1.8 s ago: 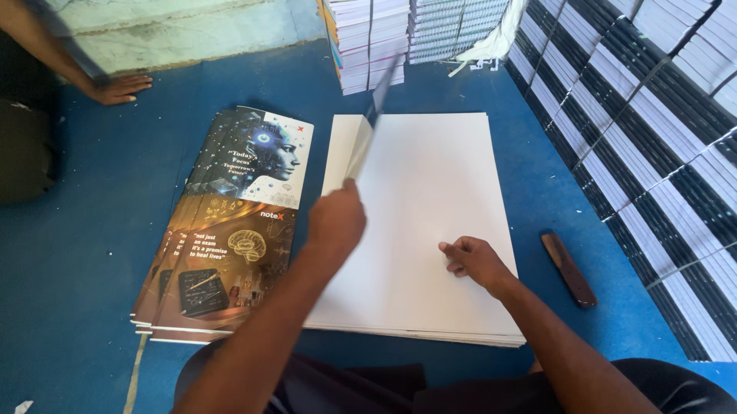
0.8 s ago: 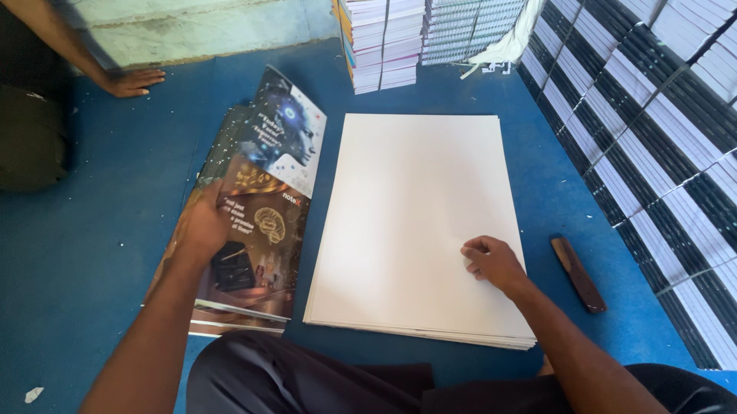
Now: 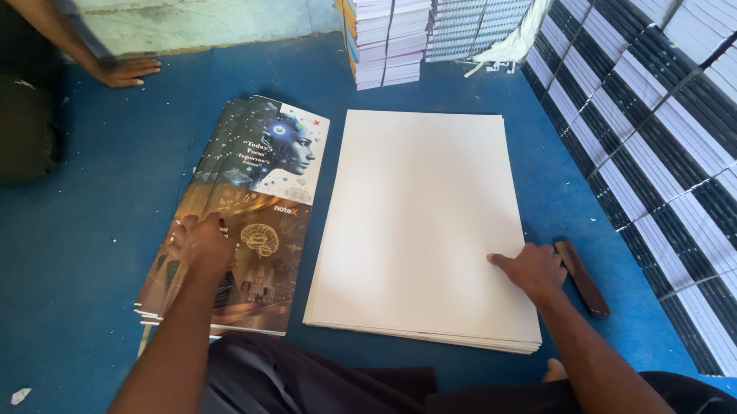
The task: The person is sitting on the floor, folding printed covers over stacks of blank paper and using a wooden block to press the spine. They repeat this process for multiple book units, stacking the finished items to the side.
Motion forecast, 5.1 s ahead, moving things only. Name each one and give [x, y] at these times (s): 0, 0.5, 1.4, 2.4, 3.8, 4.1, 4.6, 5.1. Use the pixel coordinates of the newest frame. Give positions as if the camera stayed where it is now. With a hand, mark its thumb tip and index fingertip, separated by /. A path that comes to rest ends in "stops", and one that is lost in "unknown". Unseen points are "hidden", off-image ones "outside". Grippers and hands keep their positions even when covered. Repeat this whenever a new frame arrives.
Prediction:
printed cover with blank sheets: [423, 219] [423, 217] [428, 214] [427, 212] [460, 218] [471, 214] [479, 217] [469, 215]
left hand: [231, 242]/[220, 221] [318, 232]/[313, 217] [318, 244]/[321, 247] [324, 245]/[322, 247] [367, 244]/[361, 229] [376, 238]/[371, 224] [380, 243]/[376, 230] [382, 247]/[382, 229]
right hand: [488, 259]/[523, 258] [489, 260]/[528, 254] [516, 240]/[524, 230] [511, 233]/[519, 226] [559, 226]/[566, 210] [571, 218]/[576, 207] [568, 202]/[571, 193] [531, 190]/[538, 178]

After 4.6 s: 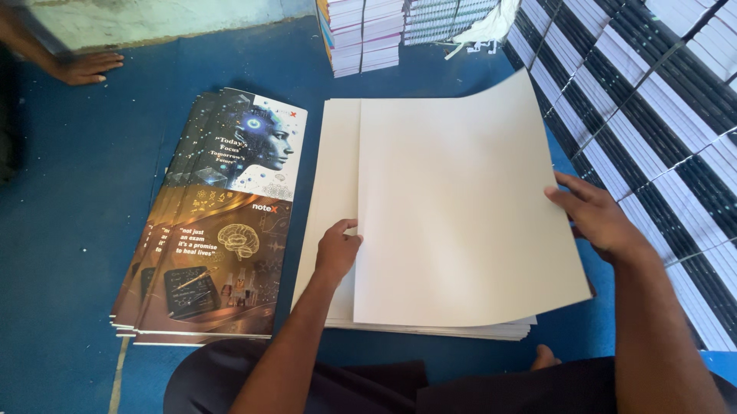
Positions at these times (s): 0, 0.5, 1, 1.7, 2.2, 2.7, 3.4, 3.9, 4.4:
printed cover with blank sheets: [461, 207] [450, 206] [440, 210] [423, 201] [419, 201] [421, 201] [419, 206] stops
left hand: [360, 239]/[356, 224] [363, 242]/[362, 223] [364, 247]/[367, 226] [376, 222]/[379, 234] [381, 220]/[383, 227] [381, 221]/[380, 224] [370, 227]/[365, 226] [365, 228]/[364, 223] [363, 228]/[364, 223]
right hand: [550, 189]/[553, 179] [509, 180]/[518, 165] [461, 207]/[458, 178] [399, 235]/[401, 203] [395, 229]/[396, 202] [419, 199]/[447, 161] [412, 210]/[438, 169] [411, 212]/[436, 173] [408, 214]/[434, 174]

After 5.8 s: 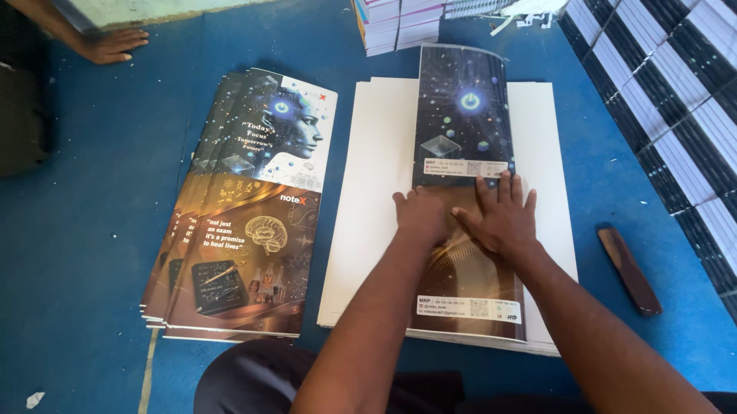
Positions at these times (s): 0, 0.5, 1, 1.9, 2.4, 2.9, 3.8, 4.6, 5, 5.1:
dark wooden block: [629, 270] [629, 270] [619, 257] [603, 234] [512, 215] [511, 217] [509, 176] [510, 131] [509, 110] [509, 107]
left hand: [444, 228]/[433, 205] [452, 219]/[447, 198] [446, 227]/[448, 199] [450, 226]/[455, 194] [451, 226]/[454, 194] [453, 218]/[450, 177] [449, 229]/[453, 182] [446, 243]/[452, 184] stops
right hand: [456, 211]/[482, 174] [458, 211]/[482, 177] [544, 217]/[546, 200] [590, 232]/[601, 219] [512, 220]/[495, 192] [516, 224]/[494, 197] [510, 186]/[497, 161] [514, 139]/[503, 115] [512, 121]/[507, 96] [513, 115]/[509, 92]

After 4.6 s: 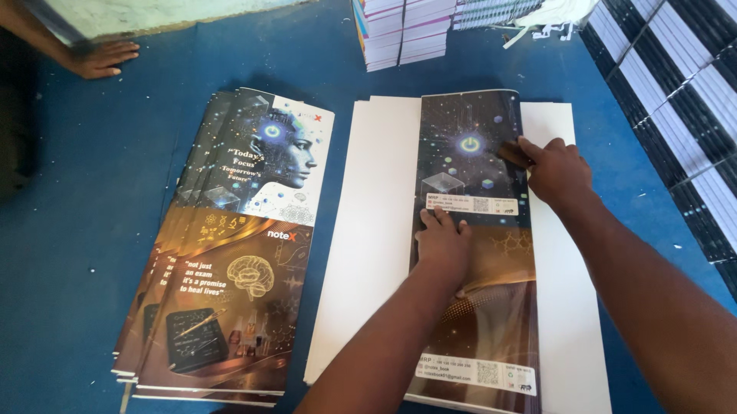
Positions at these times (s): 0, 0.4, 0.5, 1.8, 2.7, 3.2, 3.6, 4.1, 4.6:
dark wooden block: [530, 163] [528, 138] [528, 135] [523, 159] [525, 207] [533, 243] [536, 273] [544, 309] [554, 344]
right hand: [532, 167]/[519, 139] [530, 145]/[524, 117] [530, 139]/[526, 112] [523, 160]/[509, 140] [527, 207]/[507, 185] [530, 240]/[509, 217] [540, 272]/[516, 248] [549, 310]/[516, 285] [557, 351]/[519, 324]

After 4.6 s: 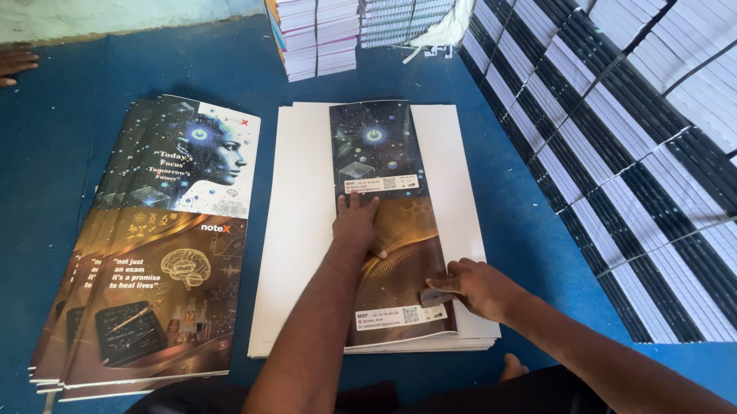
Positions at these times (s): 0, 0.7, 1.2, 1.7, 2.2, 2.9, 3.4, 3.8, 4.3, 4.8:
printed cover with blank sheets: [386, 208] [388, 208] [390, 210] [389, 210] [388, 208] [386, 208] [375, 206] [352, 192] [257, 200] [186, 217]
dark wooden block: [451, 293] [463, 320] [489, 265] [535, 256] [554, 272] stops
left hand: [380, 260]/[376, 196] [382, 259]/[377, 197] [384, 260]/[377, 197] [385, 261]/[377, 198] [383, 261]/[377, 197] [399, 229]/[393, 223] [430, 223]/[394, 201] [374, 199]/[361, 199] [209, 192]/[217, 179] [118, 227]/[113, 194]
right hand: [454, 297]/[426, 282] [472, 319]/[441, 317] [492, 274]/[481, 264] [513, 250]/[531, 250] [447, 252]/[458, 239] [436, 244]/[433, 237] [444, 238]/[420, 229] [436, 247]/[435, 239] [465, 251]/[488, 241] [465, 258]/[493, 245]

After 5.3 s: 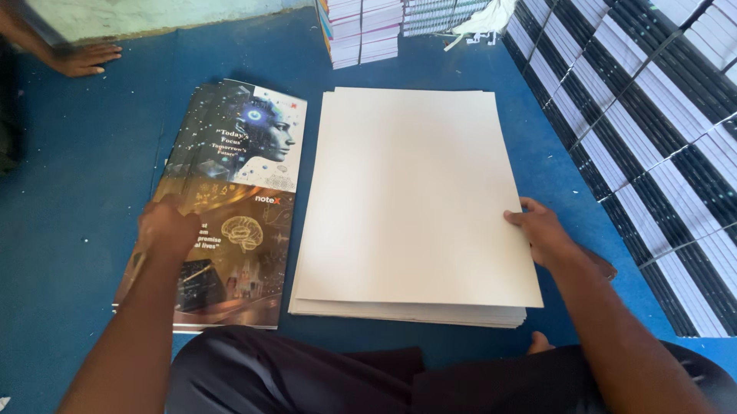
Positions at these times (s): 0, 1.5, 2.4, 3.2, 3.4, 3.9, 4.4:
printed cover with blank sheets: [416, 192] [438, 194] [436, 196] [433, 185] [420, 185] [400, 184] [397, 182]
left hand: [193, 217]/[181, 198] [345, 221]/[339, 206] [364, 229]/[359, 203] [364, 231]/[361, 208] [360, 230]/[370, 209] [377, 214]/[374, 219] [375, 218]/[366, 226]
right hand: [505, 214]/[508, 204] [538, 198]/[535, 188] [501, 180]/[506, 164] [427, 206]/[426, 179] [408, 209]/[409, 187] [390, 209]/[388, 191] [408, 186]/[426, 154]

